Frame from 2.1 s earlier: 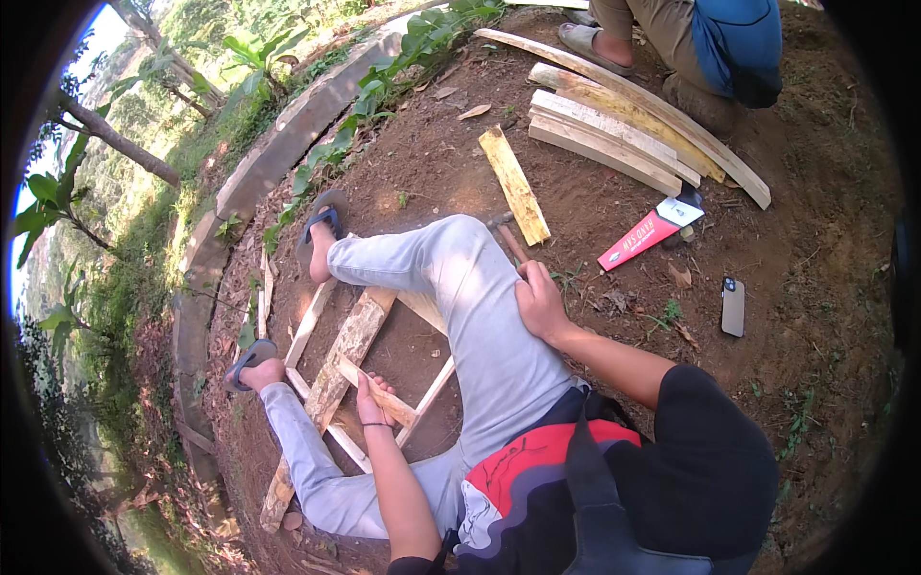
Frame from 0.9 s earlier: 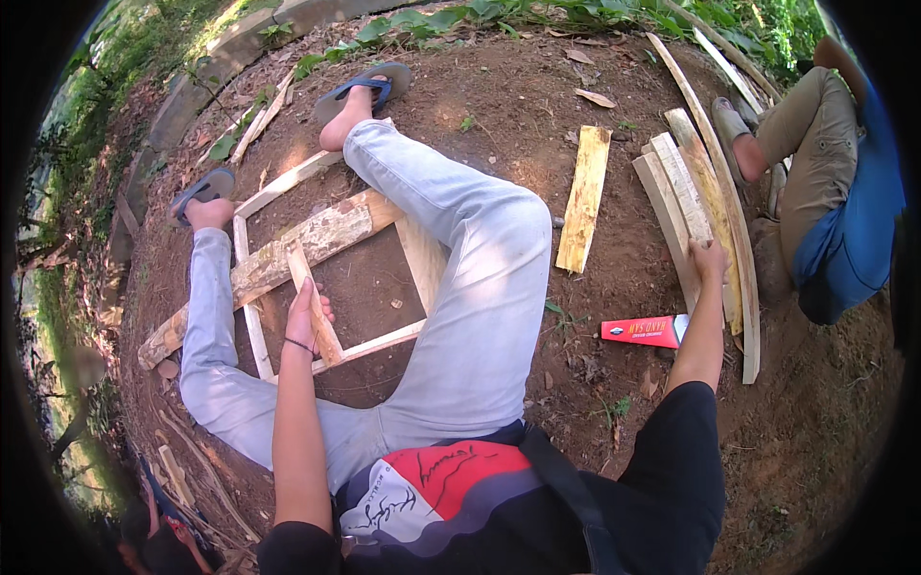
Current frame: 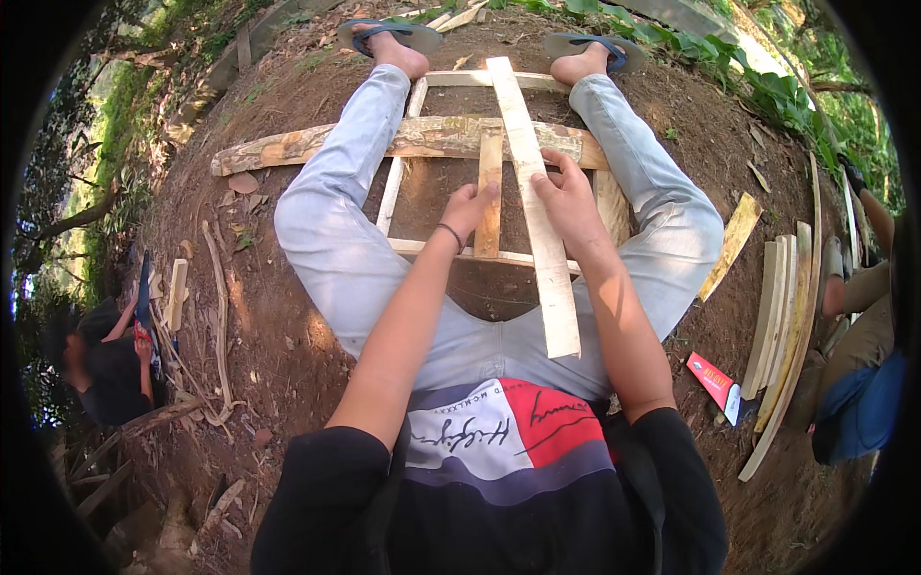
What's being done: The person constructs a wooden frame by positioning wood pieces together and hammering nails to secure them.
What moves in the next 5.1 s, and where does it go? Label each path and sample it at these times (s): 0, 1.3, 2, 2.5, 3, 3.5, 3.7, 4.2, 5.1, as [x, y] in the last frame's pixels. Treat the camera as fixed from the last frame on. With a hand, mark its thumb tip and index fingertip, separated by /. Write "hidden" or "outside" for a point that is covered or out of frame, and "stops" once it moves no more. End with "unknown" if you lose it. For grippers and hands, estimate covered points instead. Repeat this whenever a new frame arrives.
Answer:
long pale wooden plank: [537, 201] [537, 163] [780, 297] [786, 319] [783, 320] [785, 305] [791, 316] stops
left hand: [496, 182]/[495, 195] [491, 186]/[491, 196] [477, 175]/[479, 188] [471, 174]/[474, 188] [467, 176]/[469, 193] [467, 174]/[467, 193] [464, 172]/[464, 191] [464, 179]/[467, 194] [480, 179]/[482, 189]
right hand: [537, 176]/[542, 158] [541, 149]/[555, 151] [730, 319]/[763, 313] [760, 348]/[780, 341] [766, 335]/[785, 327] [785, 331]/[788, 331] [772, 274]/[768, 266] [516, 244]/[521, 221] [520, 243]/[526, 230]

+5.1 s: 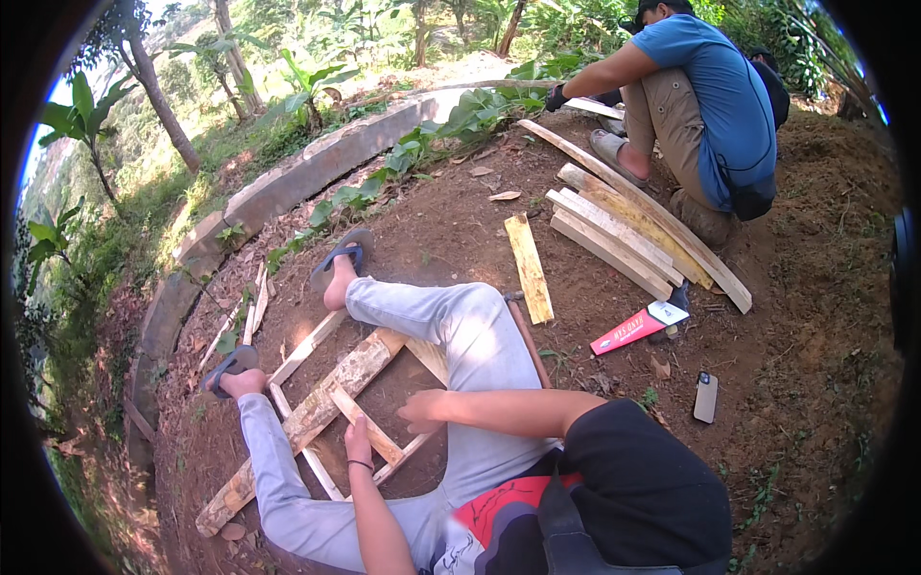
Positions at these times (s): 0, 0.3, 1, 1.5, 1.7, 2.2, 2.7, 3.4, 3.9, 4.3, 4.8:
right hand: [414, 429]/[411, 417] [414, 422]/[412, 409] [420, 424]/[422, 419] [420, 424]/[426, 420] [418, 426]/[425, 421] [420, 428]/[424, 423] [417, 430]/[425, 425] [434, 448]/[430, 435] stops

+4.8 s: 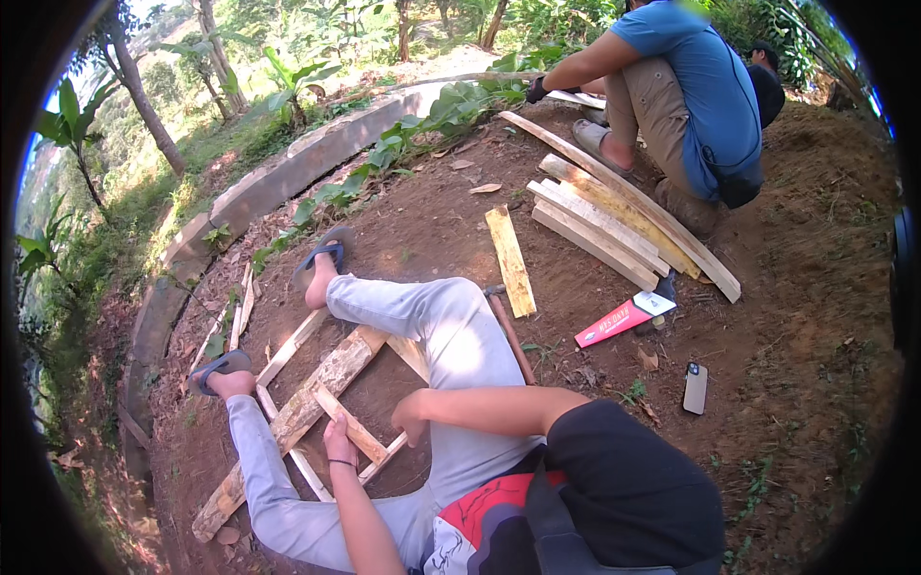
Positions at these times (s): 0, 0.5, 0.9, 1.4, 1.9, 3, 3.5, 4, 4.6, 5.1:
hammer with wooden handle: [512, 336] hidden hidden hidden hidden [311, 374] [325, 348] [356, 390] [417, 434] [401, 427]
left hand: [339, 414]/[345, 415] [338, 427]/[342, 427] [345, 415]/[357, 415] [344, 417]/[354, 418] [323, 430]/[333, 427] [369, 428]/[375, 428] [371, 427]/[378, 428] [371, 425]/[377, 425] [357, 420]/[369, 422] [354, 419]/[368, 421]
right hand: [418, 445]/[411, 433] [408, 438]/[414, 427] [405, 431]/[410, 421] [422, 307]/[417, 303] [521, 335]/[525, 331] [340, 400]/[352, 395] [336, 400]/[350, 394] [367, 404]/[382, 394] [445, 442]/[456, 434] [431, 440]/[449, 432]

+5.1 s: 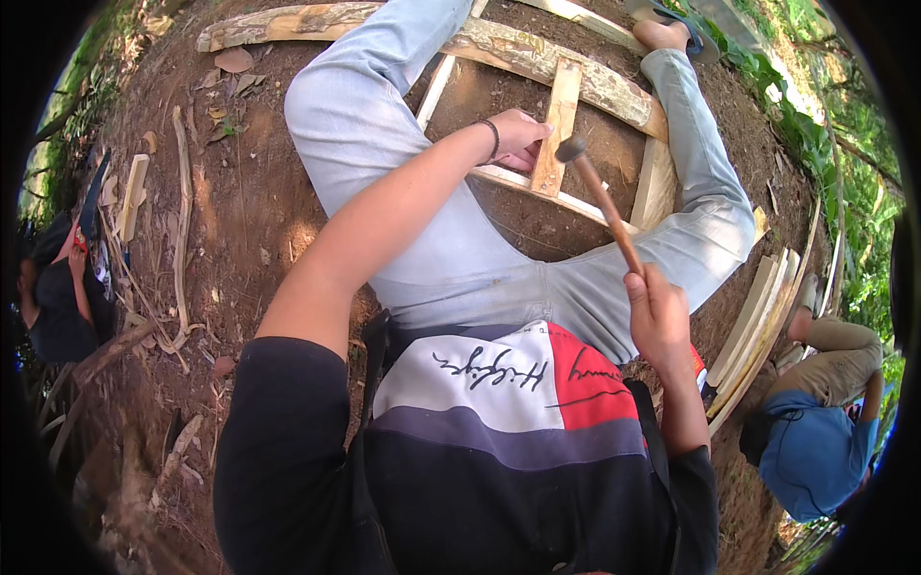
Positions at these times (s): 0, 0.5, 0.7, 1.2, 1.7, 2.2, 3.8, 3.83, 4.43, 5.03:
hammer with wooden handle: [607, 211] [698, 235] [599, 208] [616, 172] [639, 147] [595, 145] [570, 163] [571, 163] [568, 167] [566, 171]
left hand: [554, 128]/[550, 143] [549, 124]/[550, 142] [545, 112]/[546, 132] [538, 109]/[534, 134] [534, 137]/[533, 142] [523, 129]/[523, 132] [555, 148]/[528, 149] [556, 147]/[529, 149] [551, 146]/[526, 150] [548, 145]/[542, 89]
right hand: [635, 275]/[638, 284] [634, 277]/[640, 283] [633, 269]/[640, 279] [622, 245]/[616, 262] [615, 195]/[607, 208] [589, 201]/[584, 208] [584, 207]/[589, 212] [584, 207]/[589, 212] [583, 211]/[588, 212] [579, 221]/[586, 211]

